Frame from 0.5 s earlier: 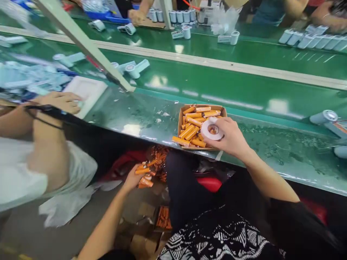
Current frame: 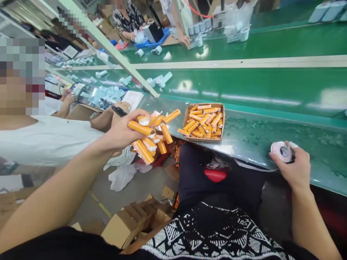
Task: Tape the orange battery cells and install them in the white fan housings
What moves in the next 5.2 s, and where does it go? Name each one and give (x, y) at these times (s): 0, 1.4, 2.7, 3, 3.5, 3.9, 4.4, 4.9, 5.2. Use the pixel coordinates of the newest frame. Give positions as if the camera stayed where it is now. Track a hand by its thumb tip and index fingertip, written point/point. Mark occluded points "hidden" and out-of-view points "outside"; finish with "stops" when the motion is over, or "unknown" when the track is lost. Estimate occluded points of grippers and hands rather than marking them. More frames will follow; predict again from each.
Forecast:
white tape roll: (281, 152) (254, 140) (193, 143) (201, 147) (202, 145) (204, 142) (210, 164) (172, 124) (172, 124)
single orange battery cell: hidden hidden hidden (211, 128) (206, 135) (212, 132) (295, 85) (298, 131) (309, 126)
pale blue-white fan housing: (164, 79) (164, 79) (164, 79) (164, 79) (164, 79) (164, 79) (164, 79) (164, 79) (187, 75)
left hand: (149, 132)/(145, 120) (227, 114)/(231, 106) (181, 137)/(187, 143) (190, 140)/(194, 147) (192, 139)/(197, 145) (200, 143)/(202, 140) (204, 162)/(205, 159) (172, 101)/(172, 100) (190, 79)/(187, 81)
right hand: (268, 151)/(282, 141) (240, 143)/(253, 128) (210, 127)/(216, 120) (213, 135)/(213, 137) (207, 146)/(206, 141) (207, 141)/(211, 128) (278, 97)/(300, 83) (288, 132)/(314, 136) (298, 129)/(324, 134)

